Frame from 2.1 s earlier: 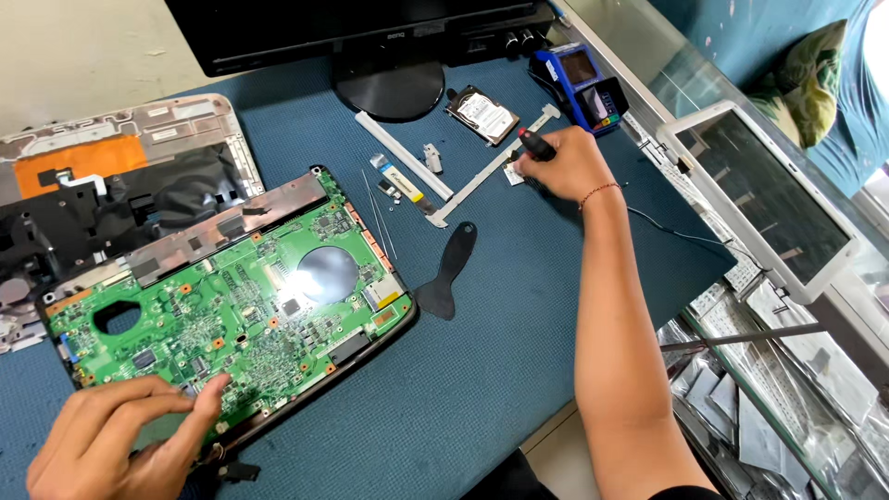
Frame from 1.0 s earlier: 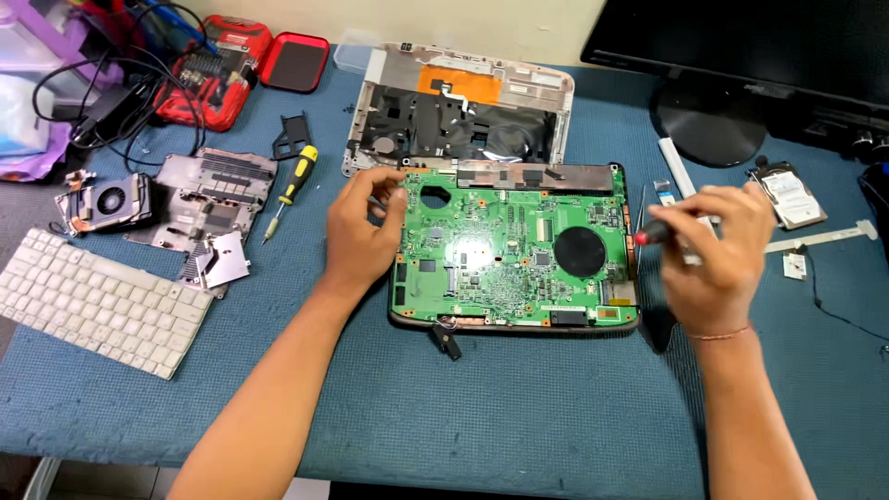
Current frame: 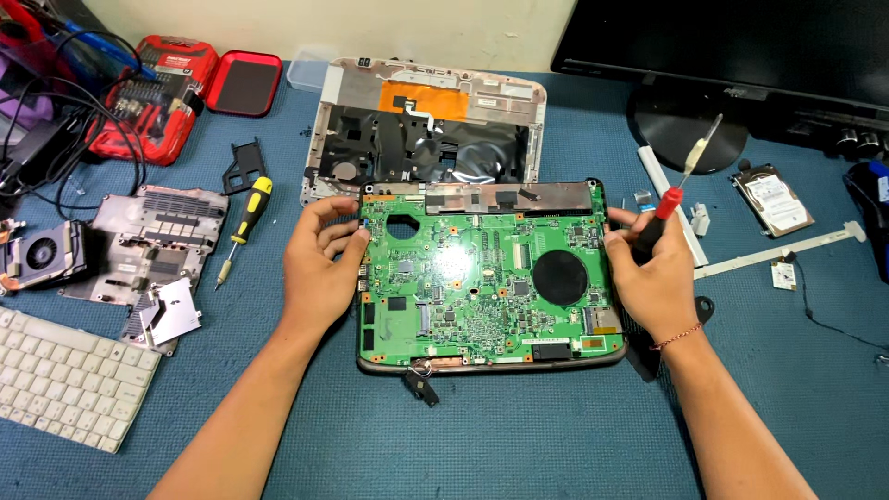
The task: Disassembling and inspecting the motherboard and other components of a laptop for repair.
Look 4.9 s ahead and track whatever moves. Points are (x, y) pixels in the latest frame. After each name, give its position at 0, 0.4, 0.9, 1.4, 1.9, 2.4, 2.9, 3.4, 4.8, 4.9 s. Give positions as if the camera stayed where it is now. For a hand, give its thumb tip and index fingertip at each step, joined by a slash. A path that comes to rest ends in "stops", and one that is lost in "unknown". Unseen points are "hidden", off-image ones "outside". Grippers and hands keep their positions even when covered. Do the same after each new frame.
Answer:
red and black screwdriver: (670, 203) (713, 215) (726, 213) (688, 215) (690, 217) (691, 216) (690, 216) (692, 216) (721, 221) (715, 221)
left hand: (362, 236)/(347, 203) (369, 228)/(333, 200) (362, 236)/(355, 195) (359, 227)/(382, 224) (362, 228)/(369, 209) (362, 228)/(374, 209) (357, 227)/(364, 212) (356, 228)/(384, 218) (635, 287)/(618, 226) (636, 274)/(613, 225)
right hand: (611, 235)/(632, 231) (640, 235)/(665, 235) (644, 233)/(674, 234) (641, 228)/(646, 245) (645, 228)/(641, 236) (644, 225)/(647, 244) (642, 226)/(647, 243) (642, 226)/(652, 241) (672, 223)/(666, 234) (669, 225)/(664, 232)

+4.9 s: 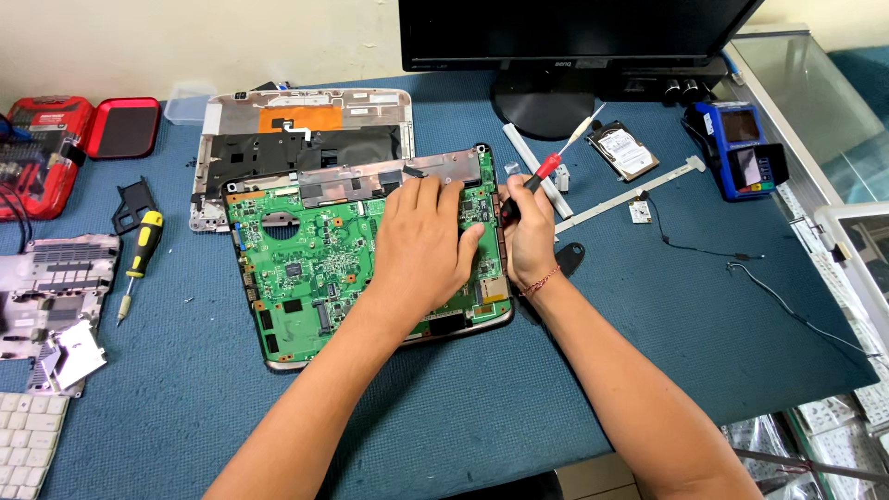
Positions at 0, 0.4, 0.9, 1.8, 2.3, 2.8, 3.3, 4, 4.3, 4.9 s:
red and black screwdriver: (549, 165) (550, 165) (553, 165) (550, 163) (545, 166) (523, 161) (513, 157) (523, 160) (510, 164) (502, 168)
left hand: (482, 227)/(455, 188) (470, 218)/(454, 195) (478, 220)/(457, 196) (503, 214)/(454, 188) (494, 198)/(463, 189) (488, 185)/(466, 195) (486, 184)/(467, 199) (478, 189)/(461, 195) (473, 182)/(455, 185) (466, 176)/(459, 182)
right hand: (513, 177)/(513, 185) (518, 177)/(512, 183) (520, 174)/(514, 179) (527, 176)/(520, 185) (523, 179)/(514, 187) (517, 170)/(498, 185) (515, 167)/(491, 184) (482, 188)/(498, 186) (484, 215)/(502, 203) (479, 220)/(493, 208)

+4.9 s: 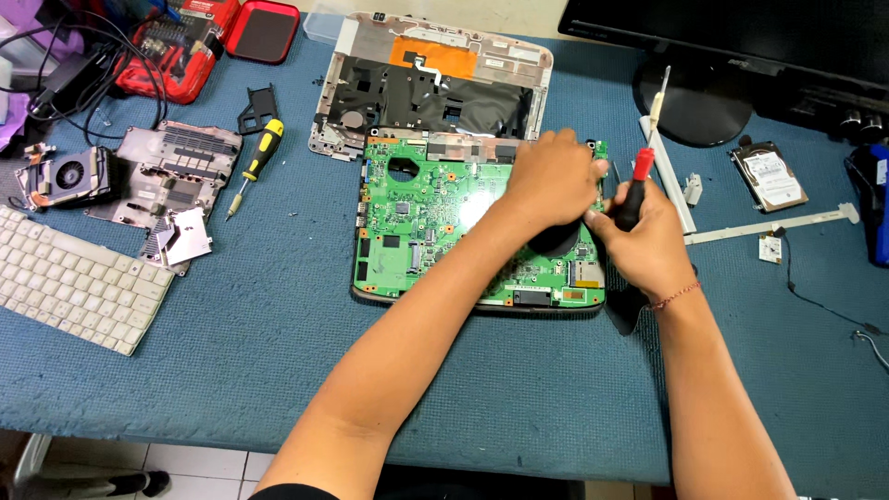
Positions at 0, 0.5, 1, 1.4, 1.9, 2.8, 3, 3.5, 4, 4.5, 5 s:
red and black screwdriver: (643, 164) (634, 165) (661, 160) (654, 163) (661, 161) (655, 163) (657, 162) (654, 164) (685, 157) (694, 153) (725, 151)
left hand: (601, 163)/(586, 167) (383, 153)/(377, 118) (348, 172)/(348, 147) (359, 174)/(352, 144) (358, 174)/(355, 145) (362, 178)/(359, 148) (360, 178)/(357, 148) (366, 180)/(362, 150) (368, 175)/(367, 142) (371, 180)/(359, 137) (354, 168)/(344, 133)
right hand: (597, 212)/(618, 204) (590, 221)/(614, 207) (599, 217)/(630, 201) (591, 221)/(623, 206) (599, 214)/(626, 203) (598, 216)/(624, 205) (598, 215)/(625, 204) (596, 218)/(626, 211) (602, 214)/(646, 201) (617, 212)/(657, 197) (640, 176)/(681, 189)

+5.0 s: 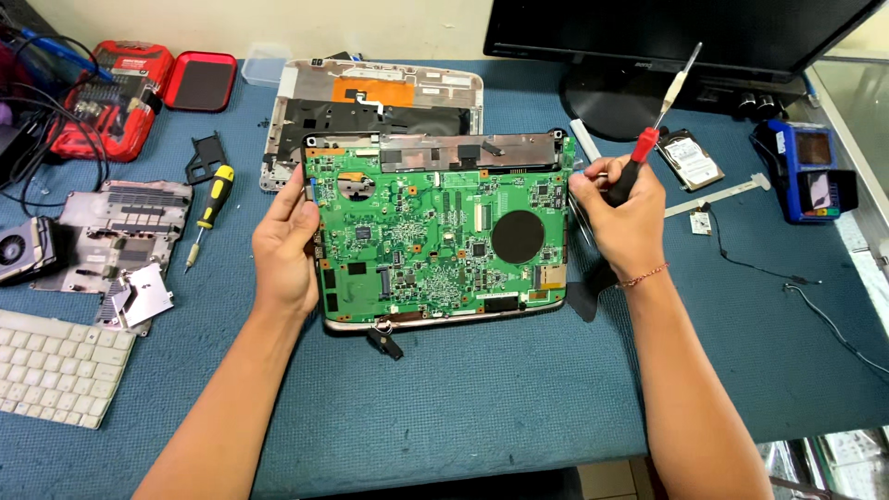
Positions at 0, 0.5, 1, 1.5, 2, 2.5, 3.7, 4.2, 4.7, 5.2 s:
laptop base with green motherboard: (440, 228) (436, 227) (442, 227) (441, 234) (444, 240) (454, 246) (437, 243) (431, 241) (434, 241) (447, 245)
left hand: (310, 204)/(295, 172) (310, 201)/(295, 167) (307, 201)/(294, 165) (430, 215)/(428, 165) (617, 204)/(611, 172) (614, 213)/(624, 172) (596, 212)/(603, 164) (577, 219)/(573, 167) (554, 269)/(580, 151) (314, 230)/(321, 210)
right hand: (577, 176)/(614, 182) (578, 165)/(618, 175) (595, 166)/(606, 162) (600, 175)/(613, 164) (601, 186)/(619, 173) (611, 185)/(624, 171) (591, 187)/(609, 173) (581, 186)/(610, 177) (574, 206)/(614, 178) (570, 203)/(609, 189)

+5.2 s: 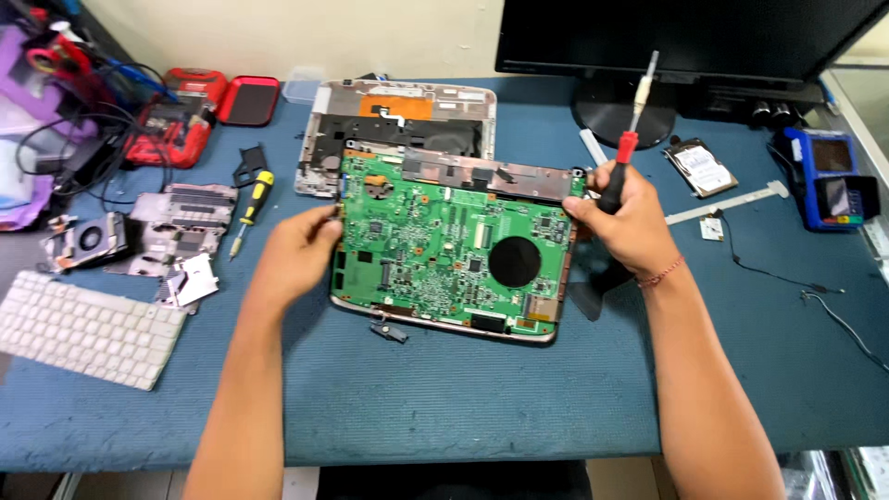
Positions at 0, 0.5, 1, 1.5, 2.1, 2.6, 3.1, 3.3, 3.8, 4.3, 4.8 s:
laptop base with green motherboard: (456, 243) (461, 163) (439, 216) (438, 267) (441, 288) stops
red and black screwdriver: (626, 147) (739, 111) (603, 313) (553, 387) (549, 358) (570, 250) (523, 215) (515, 225) (469, 281) (438, 328) (439, 329)
left hand: (336, 225)/(343, 208) (296, 179)/(282, 139) (297, 214)/(273, 204) (314, 267)/(305, 276) (331, 305)/(323, 311) (385, 264)/(379, 232) (417, 272)/(425, 269) (414, 264)/(427, 261) (410, 268)/(429, 259) (406, 258)/(422, 256) (407, 266)/(421, 259)
right hand: (566, 202)/(602, 189) (605, 166)/(668, 151) (590, 256)/(589, 278) (559, 345)/(561, 347) (589, 354)/(570, 344) (539, 282)/(560, 274) (490, 243)/(509, 241) (485, 250)/(502, 247) (440, 313)/(442, 290) (425, 325)/(443, 318) (427, 322)/(446, 317)

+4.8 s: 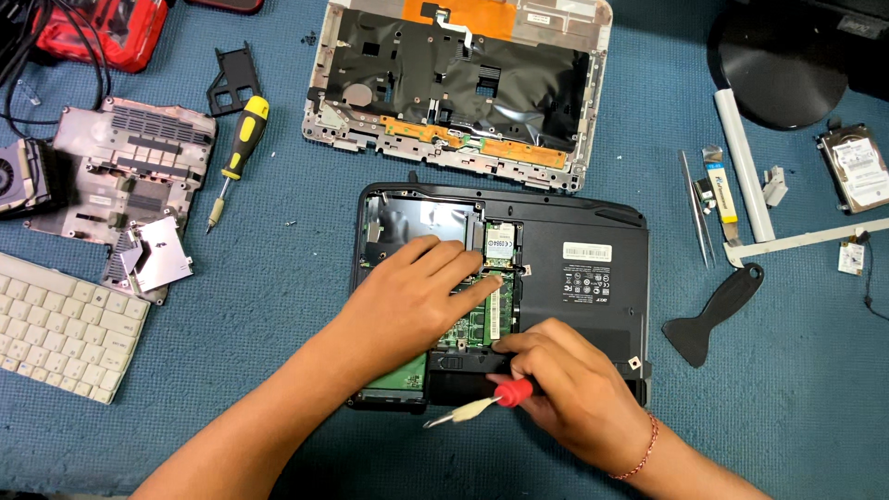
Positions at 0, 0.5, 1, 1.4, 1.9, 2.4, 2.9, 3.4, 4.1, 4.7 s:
red and black screwdriver: (513, 393) (629, 313) (585, 329) (600, 307) (600, 289) (599, 286) (606, 279) (612, 270) (616, 267) (643, 261)
left hand: (469, 285)/(490, 280) (476, 418)/(464, 346) (482, 345)/(467, 366) (471, 347)/(464, 357) (481, 372)/(467, 341) (486, 375)/(465, 343) (482, 377)/(472, 326) (485, 379)/(479, 320) (487, 376)/(474, 325) (478, 364)/(474, 332)
right hand: (495, 378)/(523, 377) (567, 331)/(597, 324) (554, 352)/(561, 356) (566, 334)/(576, 335) (566, 320)/(578, 310) (562, 321)/(577, 311) (564, 313)/(580, 310) (568, 305)/(583, 301) (569, 304)/(586, 298) (580, 293)/(603, 292)

